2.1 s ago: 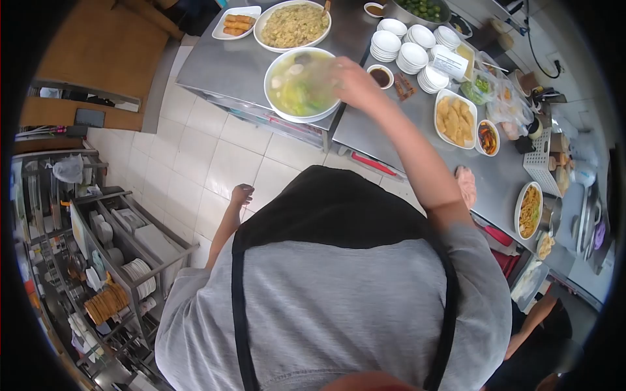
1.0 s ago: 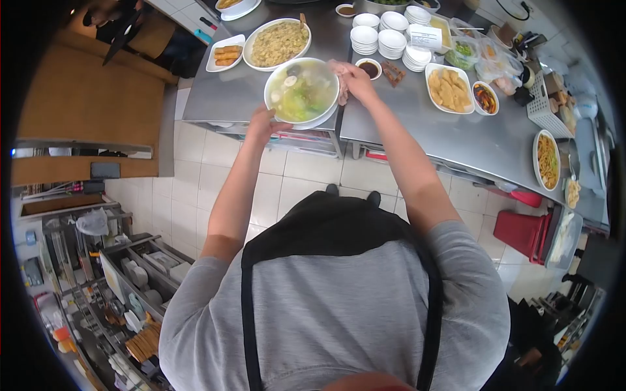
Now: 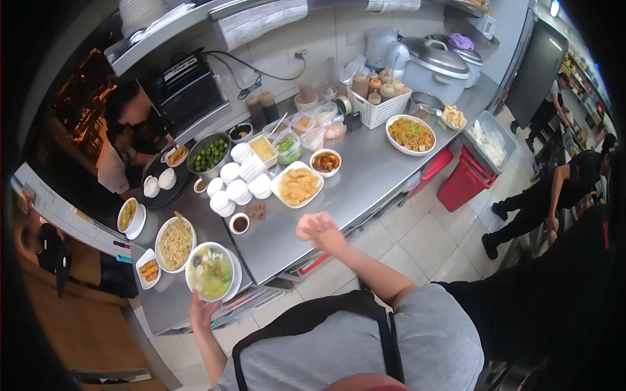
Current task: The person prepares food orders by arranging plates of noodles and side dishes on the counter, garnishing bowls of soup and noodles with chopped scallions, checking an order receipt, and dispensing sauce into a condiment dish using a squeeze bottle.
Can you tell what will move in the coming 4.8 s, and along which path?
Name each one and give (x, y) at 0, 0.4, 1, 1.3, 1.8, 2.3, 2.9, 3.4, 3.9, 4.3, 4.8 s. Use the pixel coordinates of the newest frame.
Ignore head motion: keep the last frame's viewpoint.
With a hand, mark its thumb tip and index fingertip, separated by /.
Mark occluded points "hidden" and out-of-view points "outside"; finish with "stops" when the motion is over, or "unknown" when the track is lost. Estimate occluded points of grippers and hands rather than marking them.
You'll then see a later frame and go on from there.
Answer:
pink cloth: (313, 226) (366, 160) (366, 165) (366, 165) (366, 165) (371, 157) stops
short order receipt: (379, 5) (379, 5) (375, 4) (326, 20) (313, 9) stops
wooden clothespin: hidden hidden hidden hidden hidden hidden hidden hidden hidden (381, 202) (380, 215)
left hand: (193, 287)/(202, 284) (198, 291)/(202, 290) (209, 295)/(212, 298) (214, 260)/(216, 266) (229, 248)/(228, 249) (316, 204)/(310, 202) (384, 153)/(378, 153) (386, 164)/(385, 157) (373, 185)/(370, 182) (372, 205)/(369, 202) (371, 211)/(366, 207)
right hand: (313, 236)/(304, 226) (366, 155)/(364, 149) (370, 8)/(365, 9) (327, 33)/(321, 34) (321, 13)/(309, 18) (385, 151)/(379, 151) (411, 209)/(412, 211) (409, 179)/(405, 176) (400, 186)/(394, 183) (391, 193)/(386, 192) (384, 195)/(380, 193)

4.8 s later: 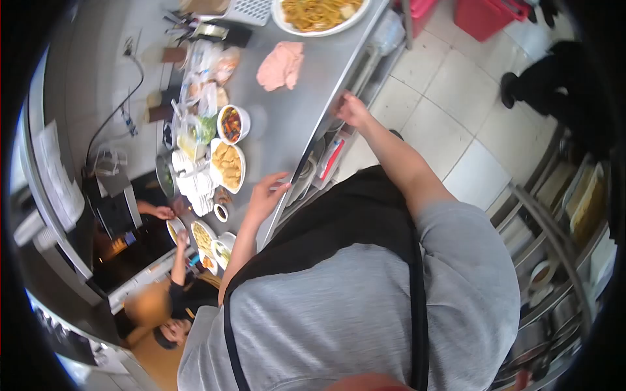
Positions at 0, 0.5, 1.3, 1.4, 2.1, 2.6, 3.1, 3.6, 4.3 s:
wooden clothespin: (342, 129) (349, 146) (219, 223) (223, 218) (218, 232) stops
left hand: (288, 182)/(286, 172) (283, 222)/(283, 217) (272, 282)/(277, 277) (261, 283)/(264, 278) (201, 280)/(200, 276) (212, 182)/(219, 184) (196, 131)/(196, 125) (203, 133)/(204, 128) (42, 150)/(37, 142)
right hand: (342, 90)/(335, 89) (341, 139)/(341, 141) (213, 222)/(214, 218) (219, 217)/(221, 212) (175, 201)/(172, 197) unknown

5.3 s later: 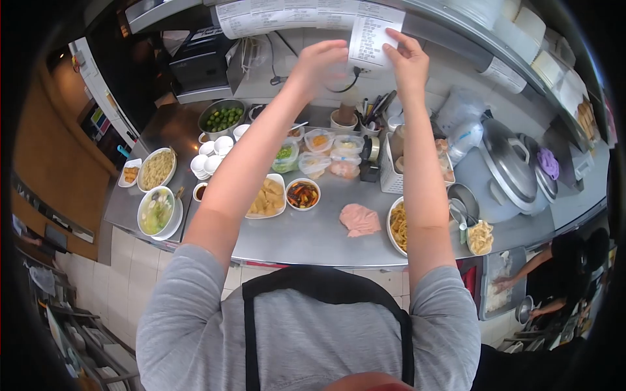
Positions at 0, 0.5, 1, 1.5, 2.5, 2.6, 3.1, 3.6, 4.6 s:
pink cloth: (360, 220) (360, 220) (360, 220) (360, 220) (360, 220) (360, 220) (358, 195) (296, 256) (413, 283)
white plate of fried noodles: (399, 226) (399, 226) (399, 226) (399, 226) (399, 226) (399, 226) (399, 226) (399, 226) (418, 228)
left hand: (341, 46)/(345, 42) (360, 42)/(361, 40) (360, 34)/(361, 34) (361, 38)/(360, 37) (281, 195)/(283, 191) (270, 220)/(273, 218) (267, 252)/(271, 251) (245, 264)/(249, 265) (401, 235)/(399, 228)
right hand: (387, 42)/(390, 28) (393, 45)/(396, 30) (394, 46)/(398, 32) (394, 47)/(398, 33) (403, 108)/(399, 103) (384, 139)/(380, 137) (355, 202)/(357, 191) (300, 263)/(297, 252) (430, 278)/(430, 268)

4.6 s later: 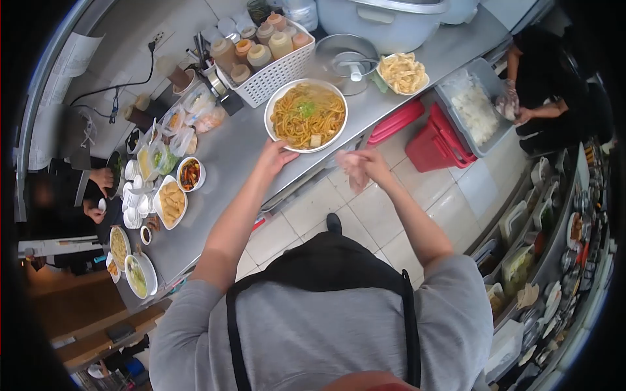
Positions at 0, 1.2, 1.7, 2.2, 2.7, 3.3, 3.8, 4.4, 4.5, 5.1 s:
pink cloth: (353, 169) (300, 115) (223, 128) (293, 179) (432, 120) (432, 105) (344, 105) (309, 140) stops
white plate of fried noodles: (306, 115) (225, 199) (226, 205) (241, 159) (224, 150) stops
square plate of fried strips: (403, 73) (403, 73) (403, 73) (403, 73) (403, 73) (405, 92) (306, 138) (253, 145) (255, 144) (249, 150)
metal tongs: (354, 62) (354, 62) (354, 62) (354, 62) (354, 62) (354, 62) (354, 62) (307, 51) (263, 88) (236, 115)
left hand: (287, 138)/(286, 130) (210, 237)/(205, 217) (205, 245)/(203, 226) (214, 194)/(214, 179) (266, 178)/(272, 176) (383, 90)/(383, 86) (285, 157)/(287, 144) (239, 170)/(240, 154) (238, 168)/(240, 152) (234, 175)/(234, 157)
right hand: (361, 156)/(355, 145) (297, 113)/(294, 104) (229, 135)/(221, 123) (305, 182)/(291, 171) (441, 102)/(439, 103) (430, 92)/(427, 84) (344, 98)/(341, 92) (308, 54)/(308, 49) (276, 77)/(273, 73) (245, 101)/(239, 100)

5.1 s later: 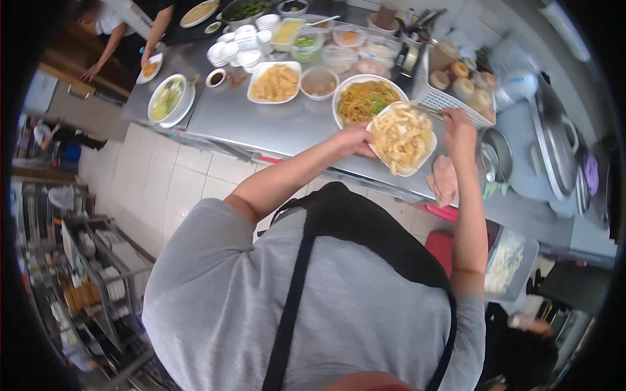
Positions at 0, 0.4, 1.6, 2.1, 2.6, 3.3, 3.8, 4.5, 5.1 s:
square plate of fried strips: (402, 138) (393, 125) (398, 133) (392, 121) (392, 117) (392, 124) (396, 123) (397, 128) (357, 143)
metal tongs: (428, 110) (410, 136) (419, 112) (437, 121) (427, 147) (426, 147) (432, 128) (404, 138) (491, 150)
left hand: (375, 139)/(383, 126) (366, 131)/(373, 117) (373, 133)/(378, 120) (368, 126)/(373, 113) (371, 125)/(375, 113) (368, 132)/(373, 119) (372, 131)/(377, 120) (372, 134)/(379, 124) (327, 152)/(334, 138)
right hand: (449, 116)/(447, 110) (438, 151)/(429, 136) (439, 124)/(436, 113) (456, 138)/(456, 125) (448, 159)/(449, 151) (447, 163)/(448, 152) (450, 145)/(453, 135) (425, 155)/(422, 141) (496, 147)/(505, 147)

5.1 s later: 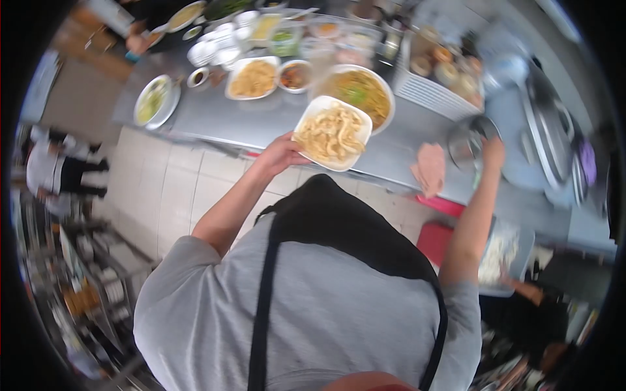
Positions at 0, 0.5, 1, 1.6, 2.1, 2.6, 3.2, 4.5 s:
square plate of fried strips: (333, 133) (208, 126) (206, 99) stops
small white sauce dish: hidden hidden hidden (196, 45) (242, 15) (326, 15) (344, 11) (162, 43)
squeeze bottle of red sauce: (438, 56) (438, 56) (438, 56) (438, 56) (441, 52) (448, 9) (406, 2) (441, 53)
left hand: (300, 144)/(307, 130) (198, 145)/(200, 136) (175, 91)/(177, 88) (192, 37)/(193, 37) (232, 13)/(235, 12) (312, 10)/(318, 10) (329, 1)/(336, 6) (156, 46)/(158, 46)
right hand: (484, 133)/(493, 134) (441, 97)/(444, 87) (393, 71)/(397, 65) (471, 77)/(475, 76) (434, 54)/(446, 45) outside (404, 5)/outside (433, 54)/(452, 47)

